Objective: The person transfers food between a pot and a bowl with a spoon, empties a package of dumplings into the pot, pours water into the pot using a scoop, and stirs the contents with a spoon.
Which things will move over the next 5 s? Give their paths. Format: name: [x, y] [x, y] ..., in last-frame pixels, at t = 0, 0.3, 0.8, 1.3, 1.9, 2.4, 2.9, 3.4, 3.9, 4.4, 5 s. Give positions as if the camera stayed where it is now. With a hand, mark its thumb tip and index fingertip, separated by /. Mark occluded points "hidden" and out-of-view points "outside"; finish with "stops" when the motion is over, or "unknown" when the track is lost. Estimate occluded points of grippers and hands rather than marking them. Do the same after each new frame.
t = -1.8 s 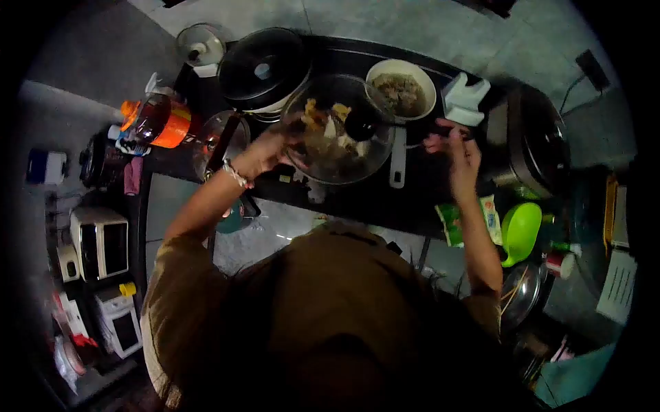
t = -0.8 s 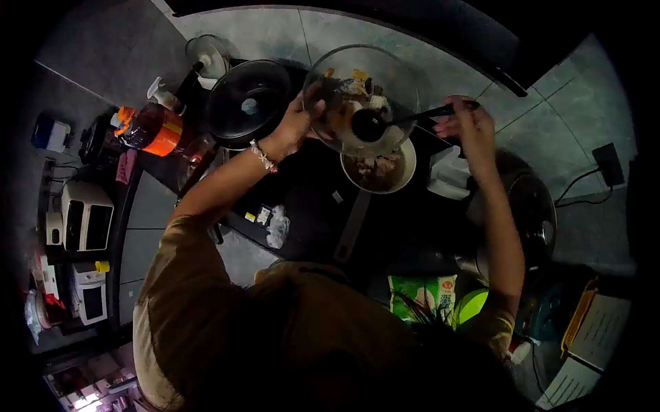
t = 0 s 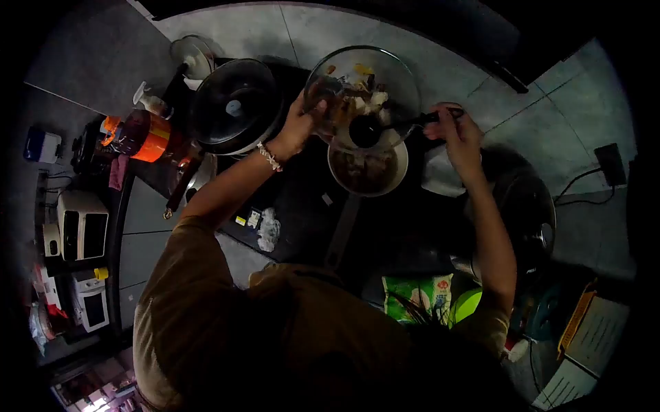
clear glass bowl: [363, 99] [363, 103] [363, 103] [366, 106] [366, 107] [368, 108] [369, 109] [370, 111] stops
right hand: [445, 109]/[434, 110] [435, 112]/[427, 114] [434, 114]/[426, 114] [432, 116]/[424, 115] [430, 118]/[424, 116] [430, 120]/[424, 118] [428, 122]/[423, 118] [428, 122]/[423, 118] [430, 123]/[426, 117] [431, 123]/[429, 116] [433, 120]/[431, 113]

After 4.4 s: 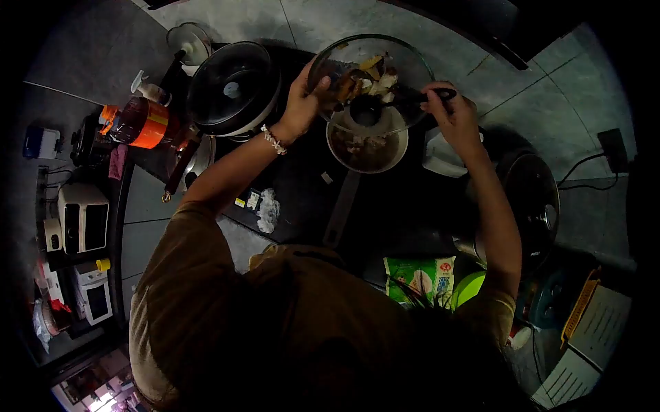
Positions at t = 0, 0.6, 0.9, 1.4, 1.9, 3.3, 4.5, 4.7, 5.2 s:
clear glass bowl: [371, 83] [372, 83] [372, 82] [374, 77] [373, 72] [343, 101] [333, 383] [336, 397] outside
black ladle: [399, 102] [400, 100] [401, 99] [403, 94] [404, 90] [375, 141] outside outside outside
left hand: [330, 77]/[327, 56] [329, 76]/[327, 52] [329, 76]/[328, 52] [329, 69]/[326, 44] [328, 66]/[325, 40] [312, 100]/[314, 95] [328, 347]/[352, 335] [336, 369]/[355, 360] outside
right hand: [429, 95]/[427, 88] [431, 91]/[428, 85] [433, 90]/[430, 84] [436, 86]/[434, 79] [438, 81]/[436, 73] [412, 161]/[403, 148] outside outside outside

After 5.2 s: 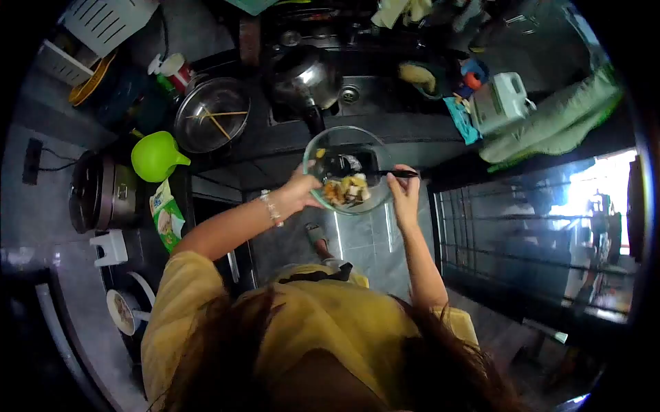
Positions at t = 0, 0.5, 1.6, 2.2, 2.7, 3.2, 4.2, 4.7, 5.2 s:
clear glass bowl: [348, 169] [314, 163] [179, 211] [150, 223] [152, 212] stops
black ladle: [371, 172] [329, 158] [186, 202] [152, 218] [151, 205] stops
green dumpling bag: [168, 216] [168, 216] [174, 246] [181, 317] [183, 330] [183, 338] stops
left hand: [323, 186]/[317, 163] [289, 180]/[281, 160] [180, 267]/[175, 256] [202, 335]/[189, 329] [202, 346]/[194, 342] [202, 355]/[191, 352] [157, 317]/[159, 322] [154, 301]/[160, 308] [146, 309]/[157, 305]
right hand: [390, 177]/[398, 169] [352, 179]/[341, 172] [209, 203]/[211, 206] [166, 217]/[165, 218] [166, 209]/[168, 211] [143, 312]/[150, 308] [138, 309]/[146, 310] [139, 302]/[147, 302] [143, 307]/[152, 307]

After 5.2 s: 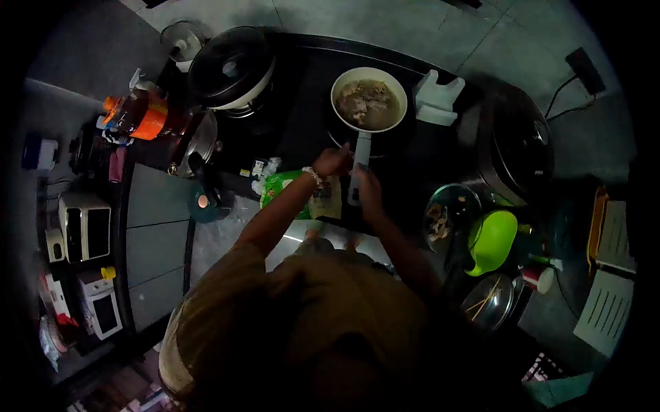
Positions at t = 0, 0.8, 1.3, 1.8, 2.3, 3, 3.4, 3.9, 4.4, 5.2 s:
left hand: [354, 150]/[351, 164] [328, 134]/[325, 144] [331, 138]/[334, 155] [268, 165]/[275, 166] [281, 189]/[287, 189] [261, 201]/[266, 201] [263, 204]/[265, 207] [249, 176]/[253, 173] [247, 181]/[252, 182] [243, 194]/[250, 193]
right hand: [360, 166]/[353, 167] [352, 164]/[365, 166] [352, 162]/[363, 167] [373, 193]/[378, 197] [350, 167]/[359, 172] [353, 160]/[361, 162] [351, 166]/[358, 168] [586, 90]/[590, 85] [599, 78]/[587, 65] [372, 197]/[376, 191]

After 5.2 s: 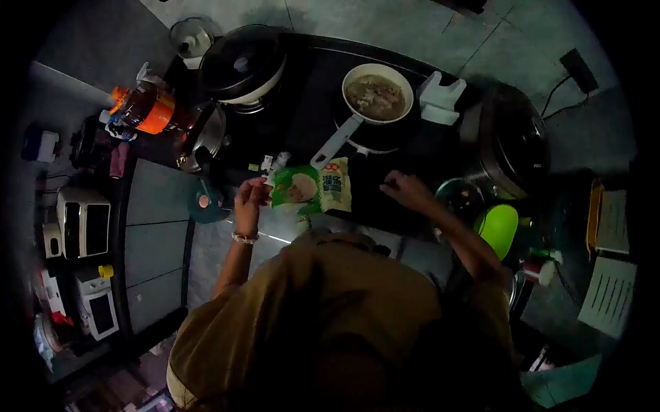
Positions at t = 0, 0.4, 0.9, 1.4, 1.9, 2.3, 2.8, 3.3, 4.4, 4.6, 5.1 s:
green dumpling bag: [311, 187] [311, 187] [311, 187] [311, 187] [311, 187] [311, 187] [311, 187] [310, 187] [400, 172] [416, 138] [421, 103]
left hand: [258, 182]/[265, 181] [251, 227]/[256, 226] [231, 231]/[238, 231] [240, 233]/[245, 232] [245, 233]/[249, 232] [243, 231]/[247, 229] [249, 227]/[253, 225] [269, 193]/[278, 199] [385, 127]/[394, 138] [387, 59]/[398, 76] [384, 42]/[389, 63]
right hand: [384, 187]/[387, 183] [350, 165]/[366, 167] [358, 153]/[374, 158] [359, 153]/[371, 157] [352, 150]/[373, 156] [362, 147]/[359, 155] [370, 150]/[355, 152] [336, 189]/[336, 188] [442, 184]/[412, 160] [448, 170]/[428, 143] [456, 122]/[446, 104]

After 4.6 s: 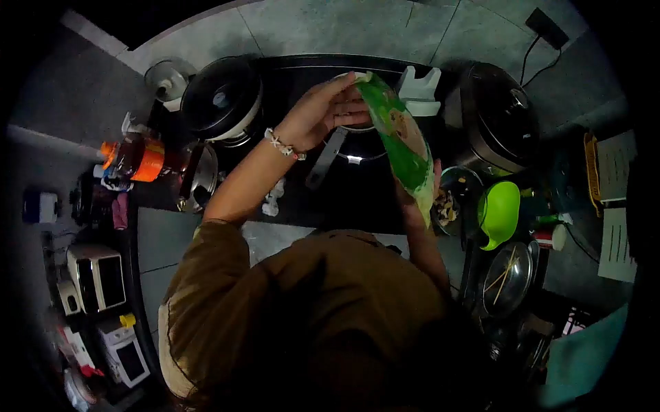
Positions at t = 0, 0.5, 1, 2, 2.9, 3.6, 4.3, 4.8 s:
green dumpling bag: [400, 142] [396, 102] [391, 87] [385, 75] [382, 70] [375, 62] [378, 57] [379, 54]
left hand: [354, 74]/[369, 87] [351, 52]/[360, 71] [369, 57]/[372, 60] [351, 50]/[358, 50] [349, 47]/[354, 43] [338, 47]/[344, 41] stops
right hand: [437, 165]/[413, 143] [437, 115]/[424, 99] [430, 83]/[417, 74] [416, 62]/[402, 56] [414, 56]/[402, 52] [405, 52]/[395, 44] [409, 46]/[397, 41] [412, 45]/[397, 37]

